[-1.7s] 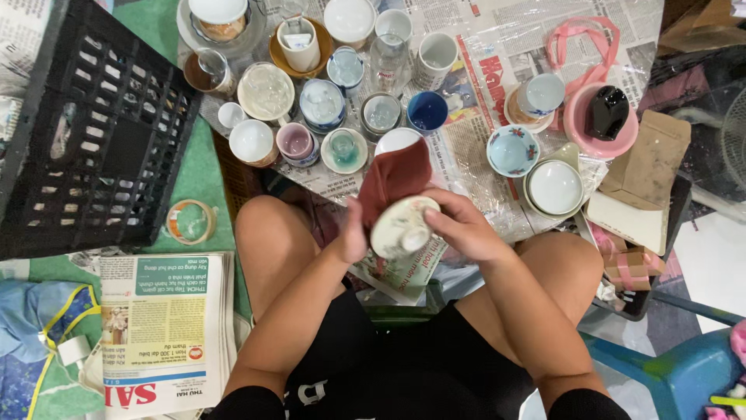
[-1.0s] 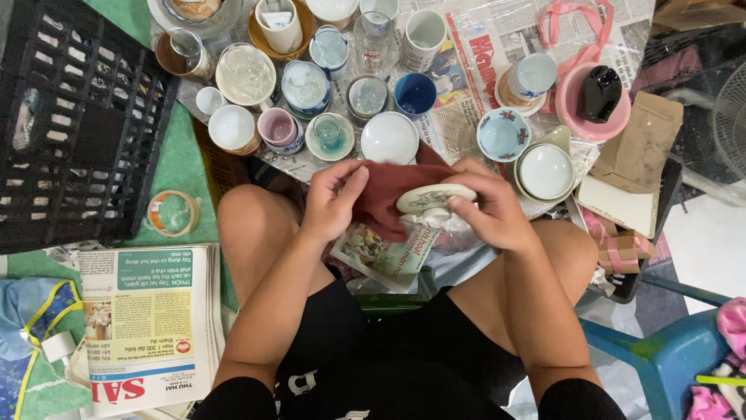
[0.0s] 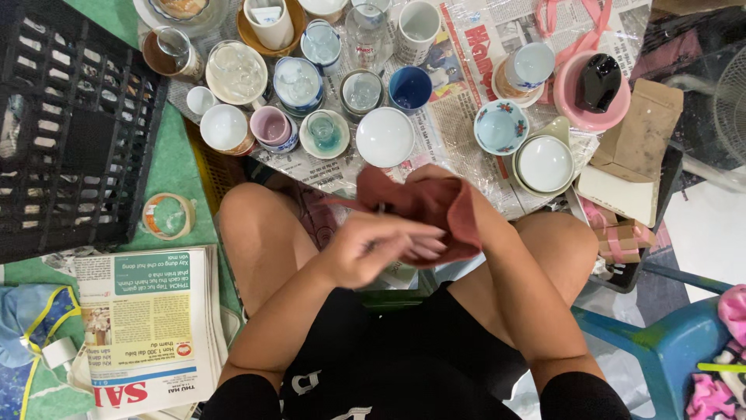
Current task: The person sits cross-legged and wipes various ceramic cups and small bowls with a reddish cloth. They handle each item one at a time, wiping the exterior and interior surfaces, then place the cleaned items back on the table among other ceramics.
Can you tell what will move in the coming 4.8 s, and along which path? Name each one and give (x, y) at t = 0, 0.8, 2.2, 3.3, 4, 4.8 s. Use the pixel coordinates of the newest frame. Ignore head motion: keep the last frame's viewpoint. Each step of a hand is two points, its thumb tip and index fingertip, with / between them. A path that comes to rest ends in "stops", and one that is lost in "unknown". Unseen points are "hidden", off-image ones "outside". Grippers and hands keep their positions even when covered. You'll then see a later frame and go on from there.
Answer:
reddish-brown cloth: (425, 211) (440, 218) (398, 226) (370, 177) (373, 176) (342, 169)
white patterned ceramic lid: hidden hidden hidden hidden (383, 171) (367, 175)
left hand: (411, 233)/(430, 226) (394, 216)/(387, 197) (395, 221)/(390, 204) (373, 193)/(367, 162) (365, 190)/(355, 154) (323, 162)/(323, 144)
right hand: (418, 229)/(405, 196) (422, 230)/(418, 188) (399, 235)/(393, 213) (395, 205)/(410, 151) (409, 182)/(433, 150) (380, 224)/(379, 194)

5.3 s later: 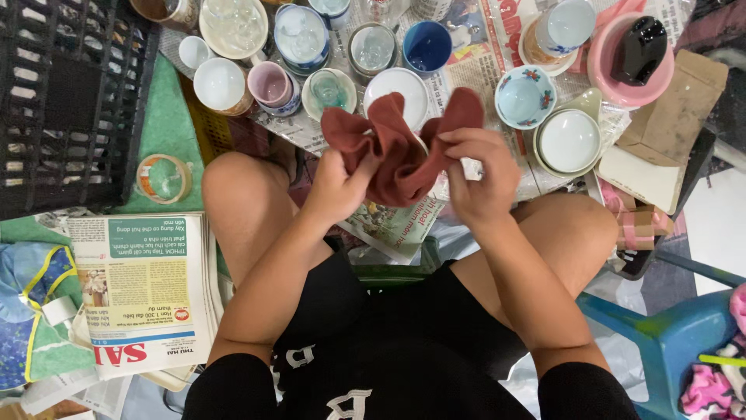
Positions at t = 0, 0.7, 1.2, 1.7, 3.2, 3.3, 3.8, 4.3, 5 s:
reddish-brown cloth: (396, 152) (386, 155) (388, 159) (390, 167) (351, 195) (376, 193) (372, 201) (377, 165) (374, 168)
white patterned ceramic lid: (413, 152) (403, 152) (395, 152) (409, 152) (382, 189) (367, 170) (383, 183) (389, 164) (382, 155)
left hand: (375, 154)/(376, 143) (391, 172)/(389, 144) (391, 163)/(397, 141) (396, 170)/(402, 150) (356, 216)/(349, 194) (347, 189)/(345, 180) (371, 211)/(366, 193) (394, 171)/(399, 154) (374, 162)/(379, 162)
right hand: (445, 154)/(453, 149) (431, 163)/(431, 139) (430, 166)/(436, 125) (439, 157)/(440, 145) (423, 190)/(417, 167) (419, 184)/(420, 169) (402, 200)/(425, 164) (436, 168)/(420, 146) (425, 174)/(433, 138)

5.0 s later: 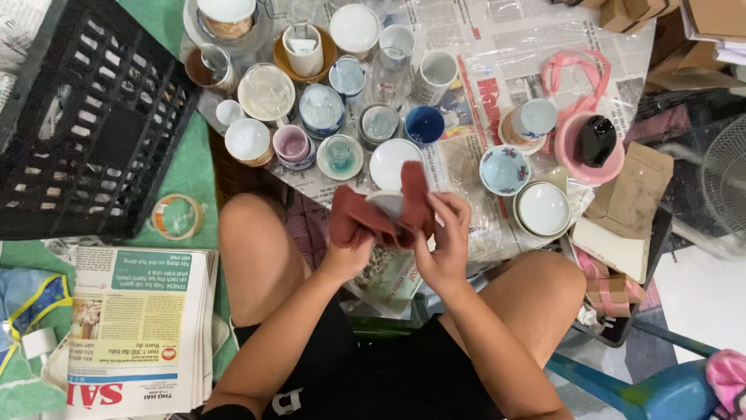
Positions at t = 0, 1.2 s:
reddish-brown cloth: (379, 217) (442, 269)
white patterned ceramic lid: (386, 207) (413, 243)
left hand: (378, 212)/(383, 212) (396, 258)/(388, 257)
right hand: (423, 223)/(430, 193) (439, 229)/(429, 235)

